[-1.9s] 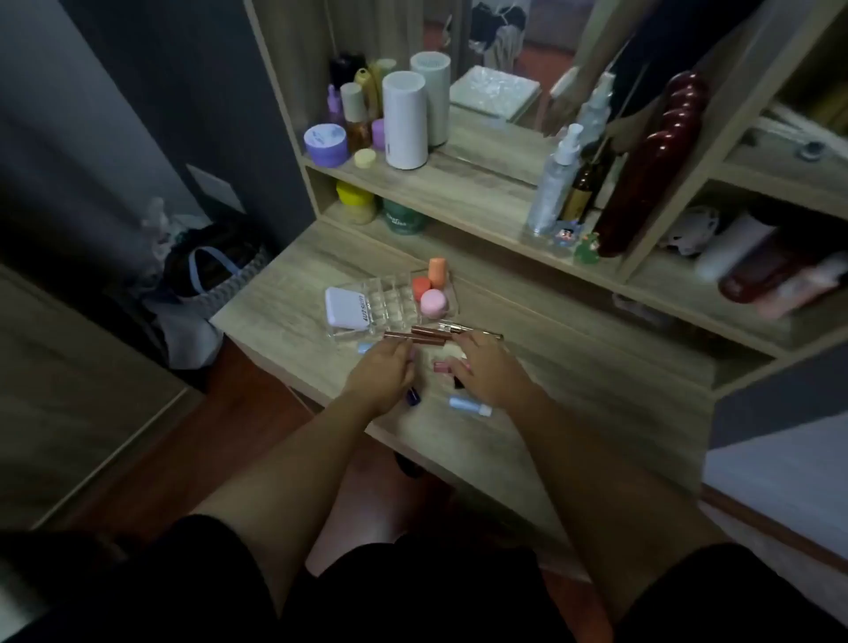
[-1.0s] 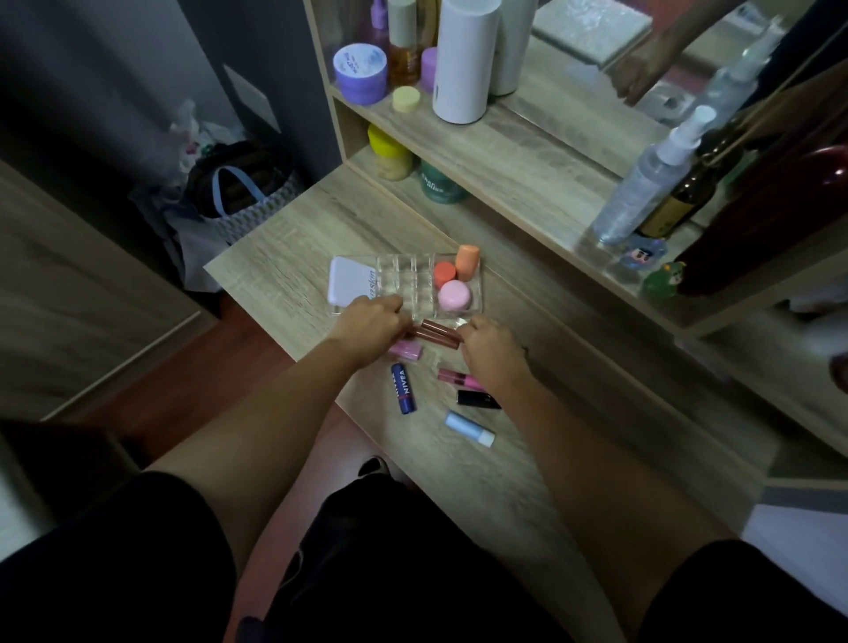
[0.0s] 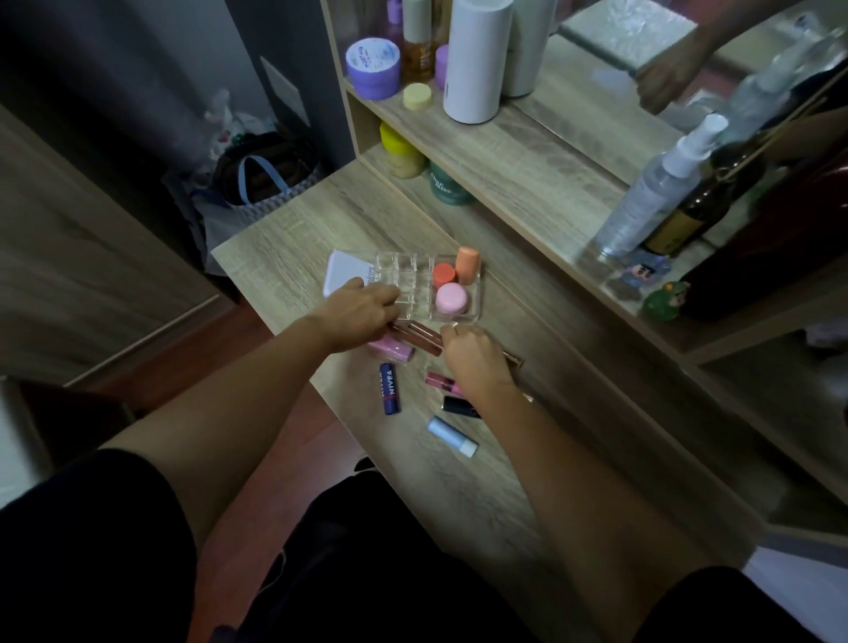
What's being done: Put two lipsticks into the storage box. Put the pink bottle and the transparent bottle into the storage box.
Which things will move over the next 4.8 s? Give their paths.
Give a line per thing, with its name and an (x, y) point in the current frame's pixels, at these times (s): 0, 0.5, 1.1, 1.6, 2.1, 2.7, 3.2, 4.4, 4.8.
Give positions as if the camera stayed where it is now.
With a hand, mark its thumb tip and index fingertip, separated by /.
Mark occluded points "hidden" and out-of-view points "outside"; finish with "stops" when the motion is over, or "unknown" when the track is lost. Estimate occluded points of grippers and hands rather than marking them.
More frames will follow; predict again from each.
slim brown lipstick: (415, 339) (370, 255) (371, 246) (381, 252) stops
slim brown lipstick: (428, 333) (423, 247) (406, 246) (399, 248) stops
pink bottle with blue cap: (391, 347) (391, 347) (391, 347) (391, 347) (391, 347) (391, 347) (387, 345) (361, 277) (365, 274)
transparent bottle with silver cap: (493, 349) (493, 349) (493, 349) (493, 349) (493, 349) (493, 349) (465, 342) (429, 239) (423, 246)
left hand: (386, 322)/(389, 313) (352, 250)/(353, 238) (368, 245)/(373, 219) (377, 247)/(384, 231) (377, 251)/(382, 229) (362, 319)/(368, 310) (368, 347)/(371, 329) (354, 281)/(351, 262) (359, 275)/(361, 258)
right hand: (458, 344)/(449, 325) (415, 268)/(420, 253) (401, 265)/(403, 257) (398, 262)/(401, 246) (403, 261)/(407, 243) (436, 309)/(434, 299) (478, 338)/(475, 324) (439, 237)/(443, 214) (428, 254)/(430, 231)

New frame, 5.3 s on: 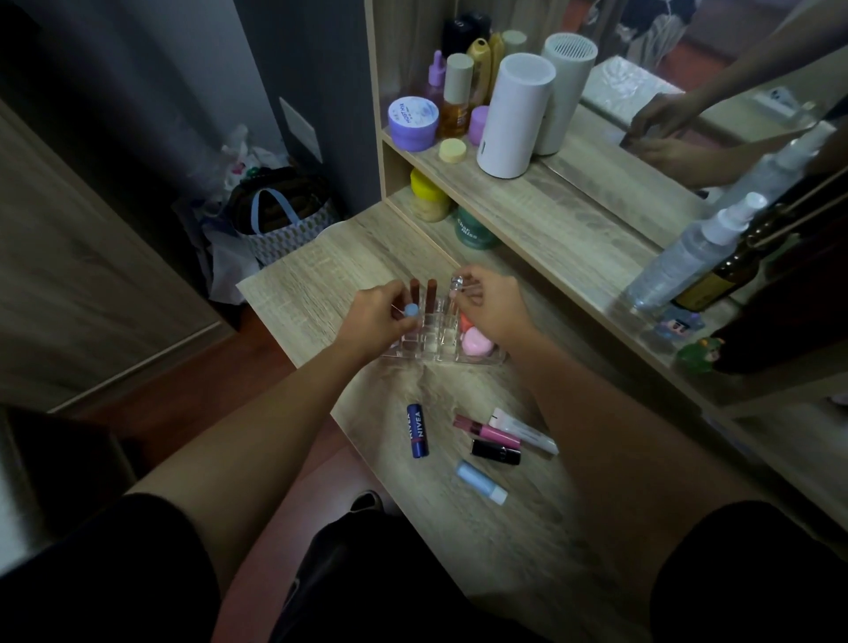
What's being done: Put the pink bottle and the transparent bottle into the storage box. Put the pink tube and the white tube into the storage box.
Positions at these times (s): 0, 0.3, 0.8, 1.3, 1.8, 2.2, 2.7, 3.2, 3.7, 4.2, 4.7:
pink lip gloss tube: (488, 431) (488, 431) (488, 431) (488, 431) (488, 431) (492, 433) (475, 394) (428, 328) stops
white squeeze tube: (523, 431) (523, 431) (523, 431) (523, 431) (523, 431) (521, 430) (540, 389) (473, 312) (461, 320) (453, 324) (451, 326)
left hand: (412, 324)/(404, 311) (414, 317)/(405, 304) (408, 316)/(396, 295) (431, 340)/(426, 334) (467, 421)/(470, 401) (467, 429)/(472, 419) (452, 388)/(457, 377) (416, 329)/(415, 317) (420, 322)/(422, 312) (427, 316)/(423, 309) (434, 311)/(428, 303)
right hand: (455, 296)/(455, 278) (454, 297)/(453, 278) (454, 301)/(462, 267) (497, 339)/(501, 306) (538, 431)/(535, 403) (537, 457)/(536, 424) (541, 406)/(539, 377) (469, 330)/(468, 325) (459, 331)/(460, 320) stops

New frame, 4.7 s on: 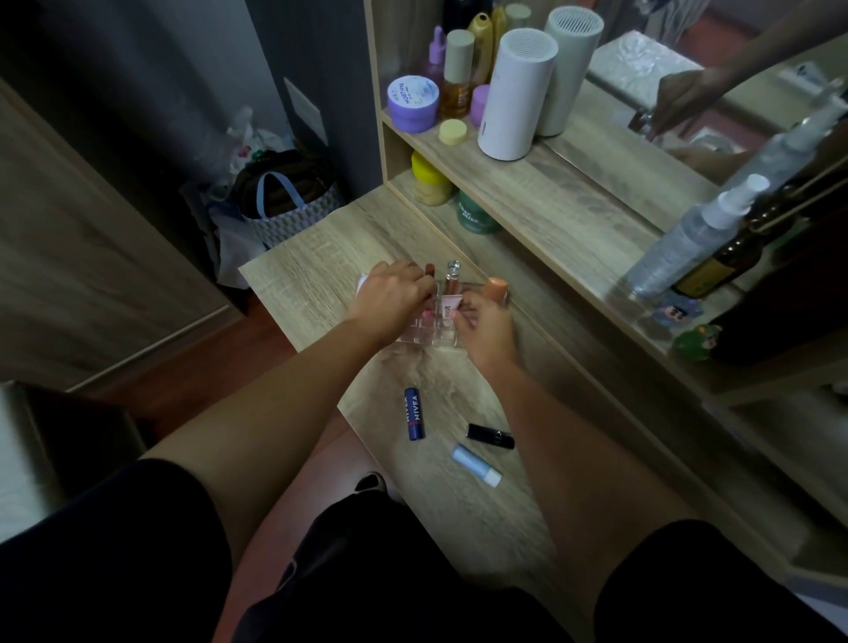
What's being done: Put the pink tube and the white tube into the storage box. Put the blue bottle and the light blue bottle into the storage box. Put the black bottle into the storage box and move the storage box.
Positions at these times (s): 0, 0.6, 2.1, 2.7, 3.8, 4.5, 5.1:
dark blue lip balm: (413, 414) (413, 414) (398, 370) (381, 309) (407, 318) stops
light blue lip balm: (476, 465) (476, 465) (456, 396) (442, 321) (430, 323) stops
black lipstick bottle: (490, 436) (490, 436) (490, 436) (490, 436) (490, 436) (490, 436) (469, 371)
left hand: (431, 295)/(426, 287) (419, 310)/(415, 302) (395, 400)/(389, 359) (390, 333)/(382, 311) (402, 327)/(397, 318) (423, 394)/(419, 380) (430, 412)/(430, 378)
right hand: (458, 315)/(456, 307) (467, 335)/(467, 312) (458, 414)/(454, 392) (437, 330)/(450, 316) (428, 332)/(431, 321) (462, 433)/(465, 402) (473, 370)/(474, 345)

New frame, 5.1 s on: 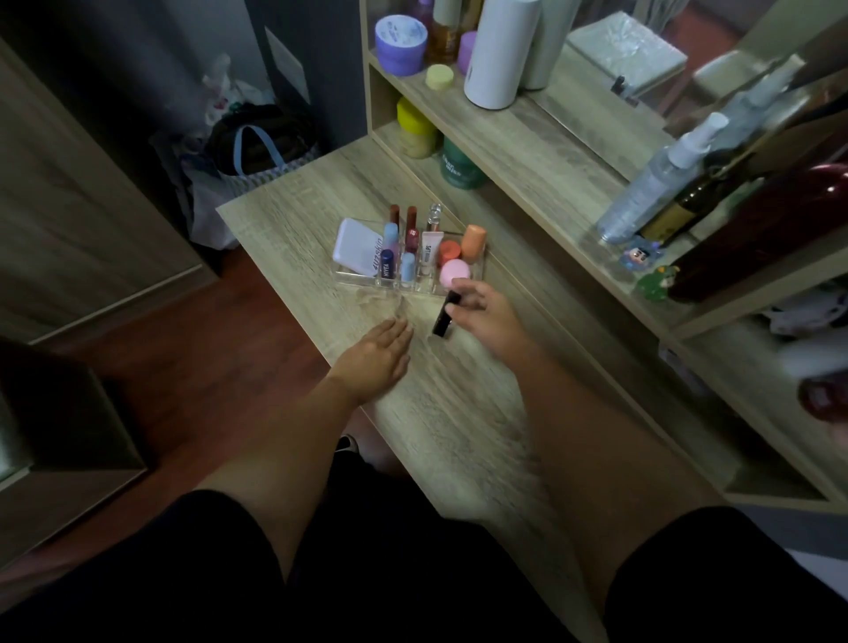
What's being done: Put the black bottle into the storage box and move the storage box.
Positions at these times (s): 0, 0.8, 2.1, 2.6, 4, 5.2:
black lipstick bottle: (447, 314) (435, 268) (425, 272) stops
clear plastic storage box: (409, 264) (409, 264) (409, 264) (408, 265) (490, 330) (554, 364)
left hand: (407, 354)/(409, 322) (395, 371)/(400, 337) (388, 348)/(385, 317) (343, 280)/(326, 252) (431, 306)/(443, 279) (501, 345)/(513, 292)
right hand: (450, 312)/(452, 290) (440, 281)/(441, 259) (433, 287)/(446, 266) (429, 302)/(487, 263) (500, 373)/(573, 352) (549, 411)/(626, 413)

